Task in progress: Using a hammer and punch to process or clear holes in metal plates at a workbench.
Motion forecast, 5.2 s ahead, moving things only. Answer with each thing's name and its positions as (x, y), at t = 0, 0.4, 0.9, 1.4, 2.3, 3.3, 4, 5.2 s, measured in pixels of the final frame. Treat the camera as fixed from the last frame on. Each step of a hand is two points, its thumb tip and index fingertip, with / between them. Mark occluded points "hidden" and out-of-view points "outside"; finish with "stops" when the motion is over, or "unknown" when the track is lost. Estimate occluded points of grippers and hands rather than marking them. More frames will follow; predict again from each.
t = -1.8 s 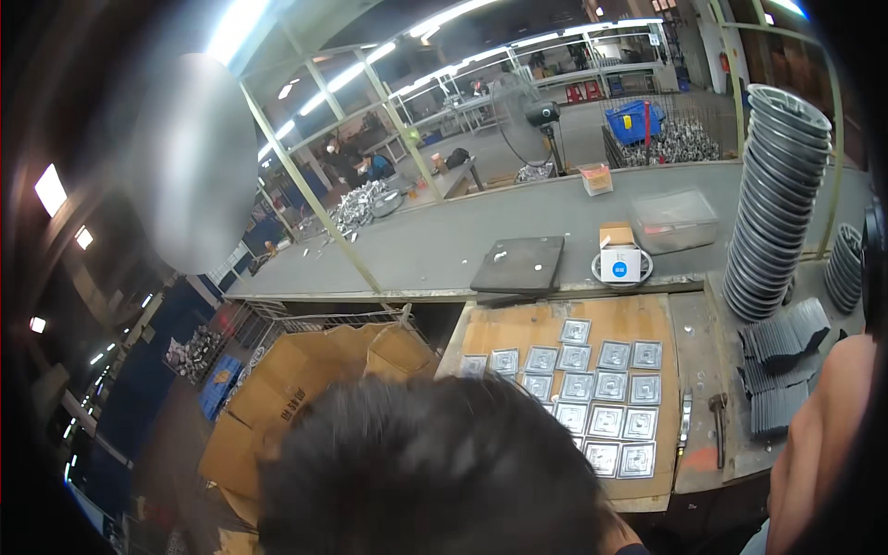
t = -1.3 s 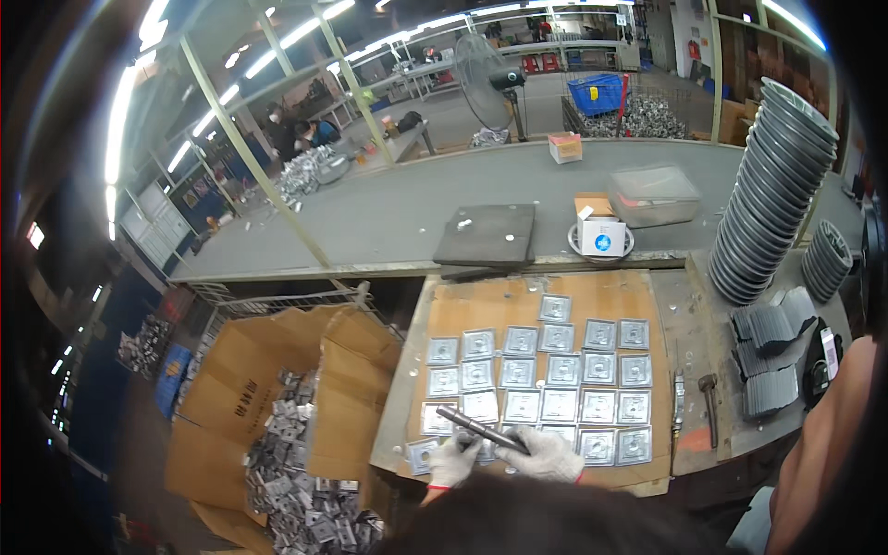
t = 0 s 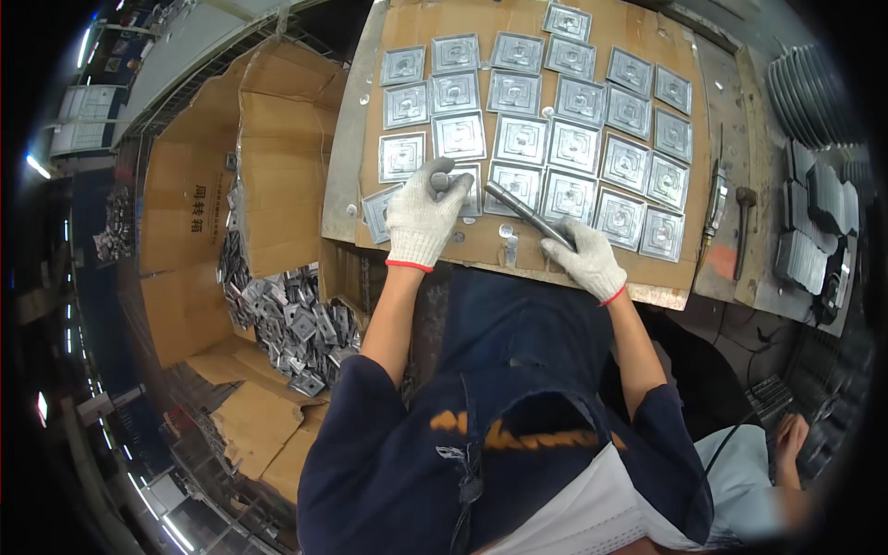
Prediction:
long steel striking rod: (530, 216) (530, 217) (483, 142) (552, 155) (469, 190) (575, 222) (532, 185) (605, 231)
short steel punch: (440, 183) (439, 188) (454, 182) (450, 181) (423, 204) (509, 181) (514, 183) (493, 182)
square metal plate: (465, 191) (465, 191) (465, 191) (465, 191) (459, 212) (447, 199) stops
square metal plate: (512, 190) (512, 190) (512, 190) (512, 190) (512, 190) (512, 190) (525, 203) (514, 208)
left hand: (467, 183)/(446, 166) (461, 191)/(447, 176) (473, 187)/(462, 186) (470, 187)/(454, 179) (443, 205)/(434, 186) (525, 193)/(514, 179) (532, 197)/(522, 187) (522, 190)/(513, 175)
right hand: (544, 243)/(553, 240) (543, 245)/(550, 237) (500, 210)/(515, 186) (549, 213)/(563, 205) (488, 212)/(502, 198) (580, 258)/(584, 253) (555, 225)/(574, 211) (605, 263)/(613, 258)

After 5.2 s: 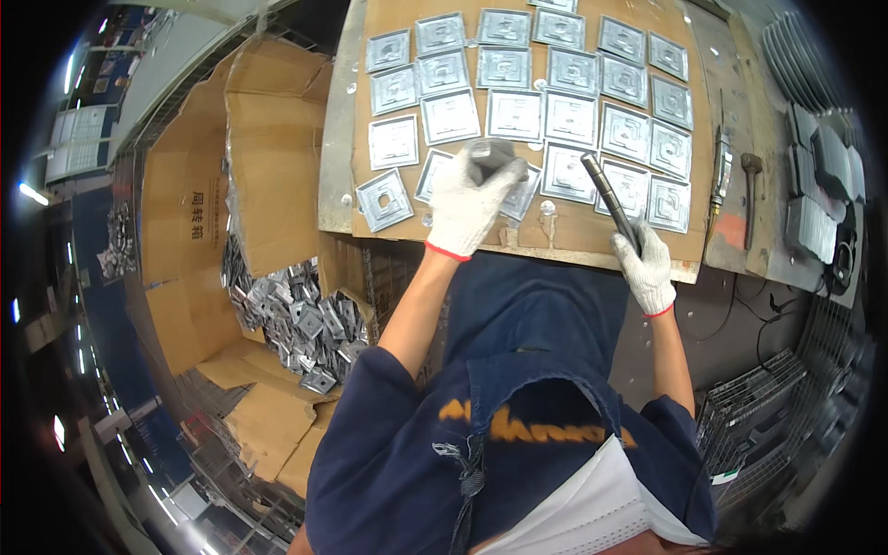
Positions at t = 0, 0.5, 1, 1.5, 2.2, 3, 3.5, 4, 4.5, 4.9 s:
long steel striking rod: (610, 204) (613, 203) (612, 202) (647, 156) (650, 198) (683, 196) (670, 192) (726, 196) (709, 214) (669, 221)
short steel punch: (488, 158) (560, 158) (572, 166) (574, 162) (574, 160) (614, 166) (628, 189) (630, 186) (630, 178) (607, 172)
left hand: (520, 164)/(509, 149) (585, 173)/(569, 152) (572, 182)/(575, 158) (572, 180)/(578, 159) (587, 184)/(579, 157) (623, 191)/(617, 171) (634, 208)/(631, 179) (627, 206)/(626, 179) (639, 204)/(630, 177) (615, 193)/(616, 170)
right hand: (612, 237)/(620, 232) (616, 238)/(615, 237) (616, 235)/(614, 239) (649, 216)/(654, 204) (643, 243)/(653, 236) (665, 227)/(660, 221) (658, 225)/(653, 227) (691, 241)/(703, 229) (689, 256)/(698, 257) (657, 256)/(663, 257)

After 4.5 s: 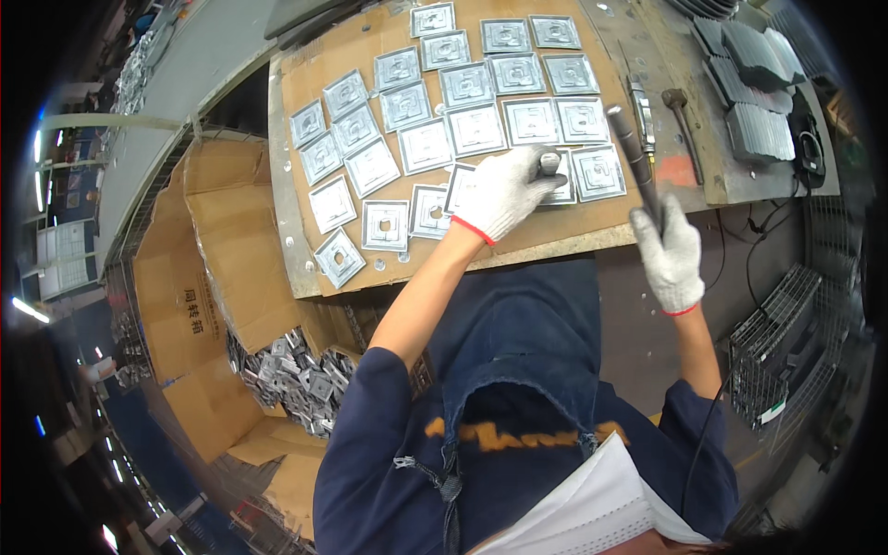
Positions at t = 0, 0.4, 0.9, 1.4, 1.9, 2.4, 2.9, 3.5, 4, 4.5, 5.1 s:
long steel striking rod: (637, 165) (605, 188) (558, 174) (637, 155) (639, 153) (642, 158) (640, 155) (636, 152) (628, 155) (654, 147) (666, 150)
short steel punch: (548, 162) (523, 165) (535, 190) (579, 146) (532, 160) (585, 147) (611, 159) (609, 153) (613, 159) stops
square metal plate: (555, 180) (534, 178) (548, 208) (559, 207) stops
left hand: (564, 184)/(550, 162) (536, 182)/(532, 160) (539, 199)/(549, 172) (592, 164)/(582, 150) (555, 166)/(540, 155) (602, 163)/(592, 154) (623, 181)/(608, 155) (621, 178)/(608, 157) (622, 181)/(607, 156) (616, 184)/(606, 170) (619, 179)/(606, 168)
right hand: (629, 214)/(642, 211) (603, 227)/(614, 225) (579, 203)/(593, 197) (633, 190)/(632, 189) (634, 188)/(628, 190) (638, 187)/(633, 189) (638, 186)/(632, 189) (636, 182)/(633, 191) (634, 186)/(633, 199) (657, 187)/(655, 189) (671, 203)/(677, 197)

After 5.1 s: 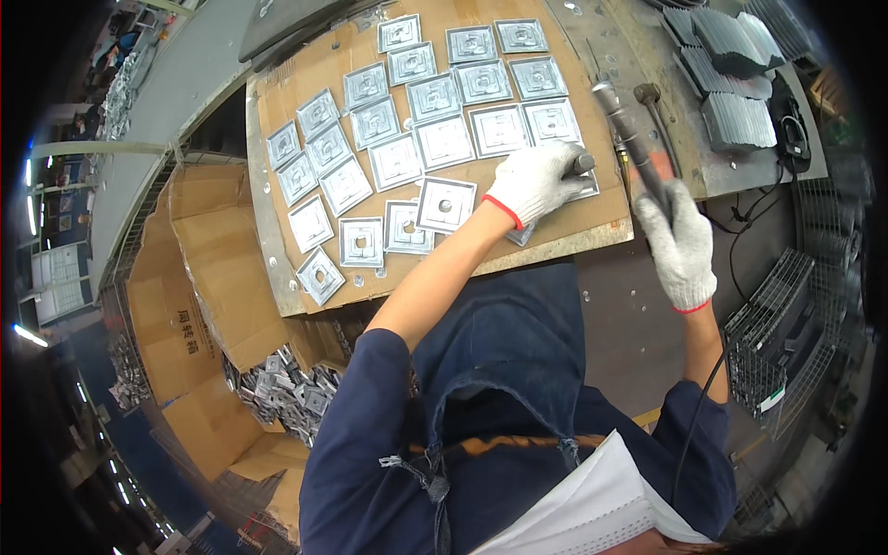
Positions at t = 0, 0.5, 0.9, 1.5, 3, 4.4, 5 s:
long steel striking rod: (633, 147) (628, 190) (618, 159) (645, 136) (614, 152) (645, 131) (616, 107)
short steel punch: (581, 164) (576, 175) (551, 142) (548, 98) (570, 106) (500, 107) (502, 114)
square metal plate: (551, 123) (551, 123) (551, 123) (551, 123) (572, 133) (564, 122) (564, 122)
left hand: (589, 181)/(576, 170) (573, 195)/(581, 172) (564, 164)/(563, 142) (566, 118)/(549, 104) (578, 123)/(570, 102) (514, 126)/(501, 109) (519, 130)/(503, 114)
right hand: (641, 202)/(648, 195) (623, 227)/(632, 222) (626, 195)/(635, 194) (639, 164)/(646, 162) (622, 178)/(635, 183) (639, 157)/(653, 153) (623, 144)/(629, 148)

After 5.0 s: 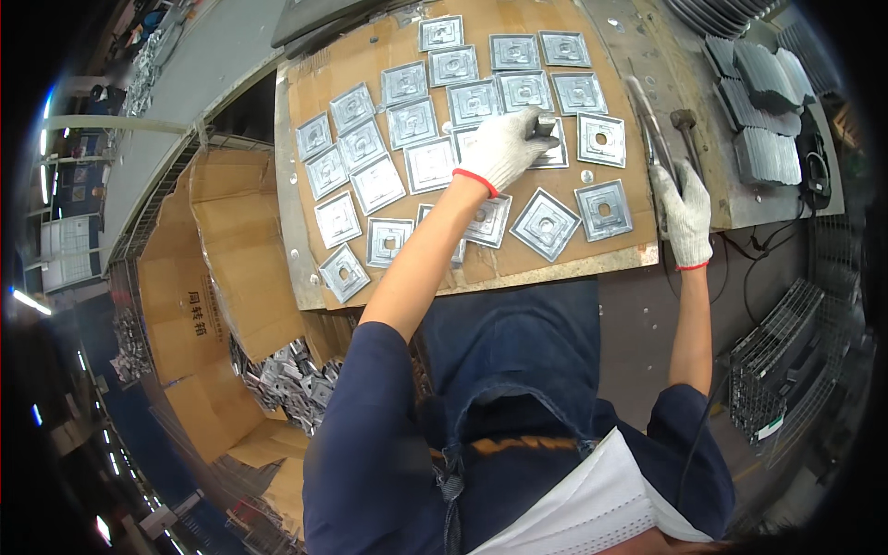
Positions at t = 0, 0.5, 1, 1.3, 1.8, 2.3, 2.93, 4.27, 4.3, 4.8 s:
long steel striking rod: (653, 132) (582, 118) (608, 168) (614, 144) (628, 155) (594, 116) (554, 97) (549, 98) (542, 94) (540, 120)
short steel punch: (541, 128) (544, 126) (551, 123) (476, 111) (478, 132) (487, 129) (491, 127) (477, 127) stops
square metal plate: (547, 144) (547, 144) (557, 162) (545, 157) stops
left hand: (557, 145)/(542, 127) (555, 147)/(540, 132) (569, 148)/(560, 130) (502, 131)/(492, 119) (491, 146)/(481, 131) (500, 149)/(484, 137) (500, 145)/(490, 135) (499, 144)/(484, 130) stops
right hand: (658, 170)/(662, 173) (597, 158)/(615, 159) (610, 197)/(624, 198) (619, 176)/(623, 175) (628, 185)/(632, 182) (605, 156)/(615, 159) (562, 143)/(578, 141) (573, 148)/(589, 143) (562, 146)/(579, 140) (555, 166)/(572, 161)

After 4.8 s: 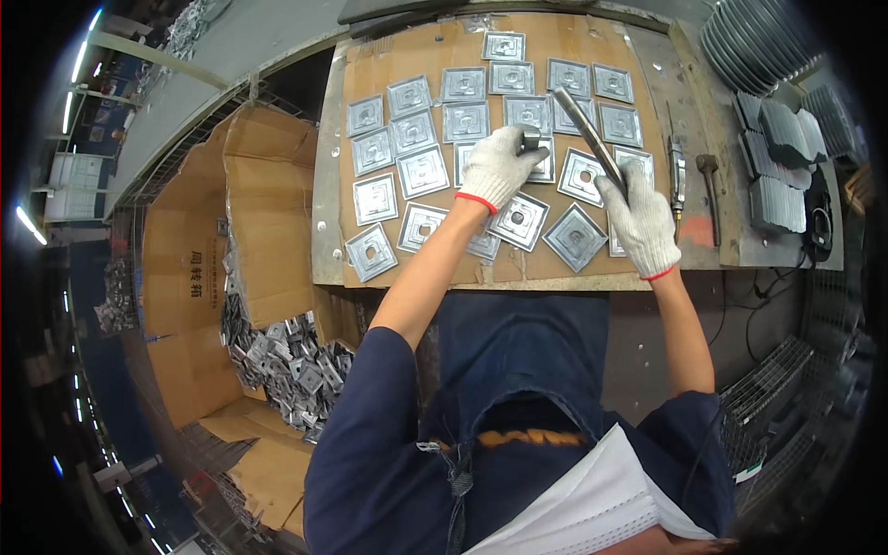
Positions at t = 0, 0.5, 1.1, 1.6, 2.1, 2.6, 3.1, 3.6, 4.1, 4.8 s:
long steel striking rod: (590, 140) (601, 166) (603, 192) (590, 180) (545, 133) (610, 129) (605, 160) (593, 184) (570, 189) (498, 141)
short steel punch: (529, 140) (501, 113) (524, 142) (528, 144) (534, 146) (533, 142) (528, 131) (447, 141) (467, 145) (477, 147)
left hand: (547, 155)/(534, 139) (529, 131)/(519, 122) (540, 158)/(529, 144) (537, 160)/(525, 144) (546, 164)/(533, 153) (550, 157)/(535, 146) (543, 145)/(532, 134) (471, 149)/(462, 143) (487, 159)/(474, 148) (493, 162)/(479, 154)
right hand: (598, 182)/(611, 182) (608, 199)/(617, 199) (609, 221)/(617, 223) (600, 209)/(609, 210) (568, 170)/(584, 163) (617, 174)/(625, 168) (617, 196)/(628, 190) (603, 210)/(613, 213) (582, 214)/(593, 214) (521, 170)/(541, 162)

